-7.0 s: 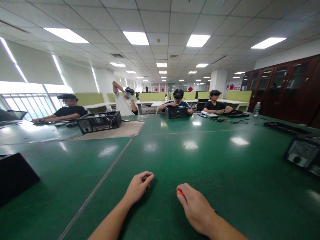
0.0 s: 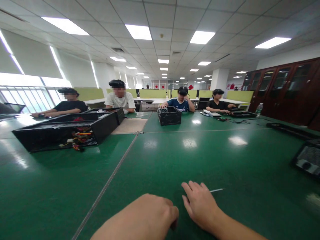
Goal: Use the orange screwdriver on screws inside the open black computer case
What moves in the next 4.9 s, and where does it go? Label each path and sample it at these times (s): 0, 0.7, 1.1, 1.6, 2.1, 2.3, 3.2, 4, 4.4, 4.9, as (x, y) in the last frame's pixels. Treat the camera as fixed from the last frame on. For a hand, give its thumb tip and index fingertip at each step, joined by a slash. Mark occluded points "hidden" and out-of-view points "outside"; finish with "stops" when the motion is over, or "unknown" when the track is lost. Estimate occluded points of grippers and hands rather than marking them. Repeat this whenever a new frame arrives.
orange screwdriver: (212, 191) (208, 201) (207, 200) (208, 202) (232, 169) (228, 173) (240, 181) hidden hidden (229, 183)
left hand: outside/(174, 238) (171, 191)/(171, 194) (168, 194)/(167, 198) (175, 194)/(177, 196) (177, 192)/(177, 195) (177, 192)/(178, 196) (178, 195)/(179, 198) (175, 188)/(175, 190) stops
right hand: (187, 195)/(181, 186) (197, 198)/(193, 183) (198, 198)/(191, 187) (199, 199)/(192, 191) (234, 157)/(231, 157) (233, 161)/(231, 163) (237, 162)/(235, 178) (227, 168)/(233, 184) (224, 170)/(227, 185) (230, 165)/(229, 177)

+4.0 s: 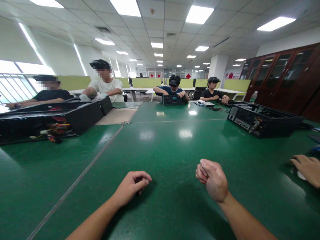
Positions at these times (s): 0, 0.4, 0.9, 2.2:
orange screwdriver: hidden hidden (204, 175) (191, 162)
open black computer case with teal fan: (174, 99) (174, 99) (174, 99) (177, 118)
left hand: (149, 182)/(151, 183) (148, 180)/(149, 181) (148, 182)/(150, 182) (166, 131)/(169, 119)
right hand: (201, 160)/(206, 177) (198, 163)/(200, 178) (207, 157)/(206, 169) (187, 161)/(184, 163)

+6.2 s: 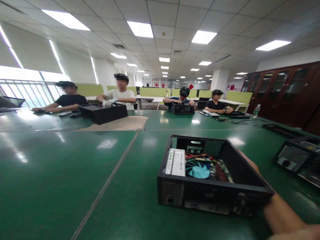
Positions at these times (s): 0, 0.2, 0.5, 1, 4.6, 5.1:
orange screwdriver: hidden (161, 173) (151, 198) (207, 191) hidden hidden
open black computer case with teal fan: hidden (106, 173) (51, 173) stops
open black computer case with yellow-labeled power supply: (181, 108) (181, 108) (181, 108) (181, 108) hidden (242, 192)

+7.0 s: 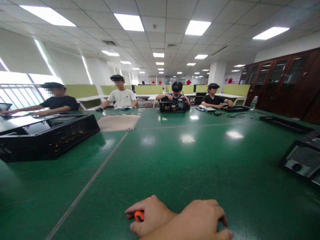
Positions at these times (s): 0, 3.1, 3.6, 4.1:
orange screwdriver: (139, 216) (156, 202) (149, 235) (160, 226)
open black computer case with blue motherboard: (174, 105) hidden (168, 224) (170, 226)
right hand: (132, 229)/(123, 216) (157, 202)/(149, 194) (153, 231)/(141, 231) (163, 228)/(159, 235)

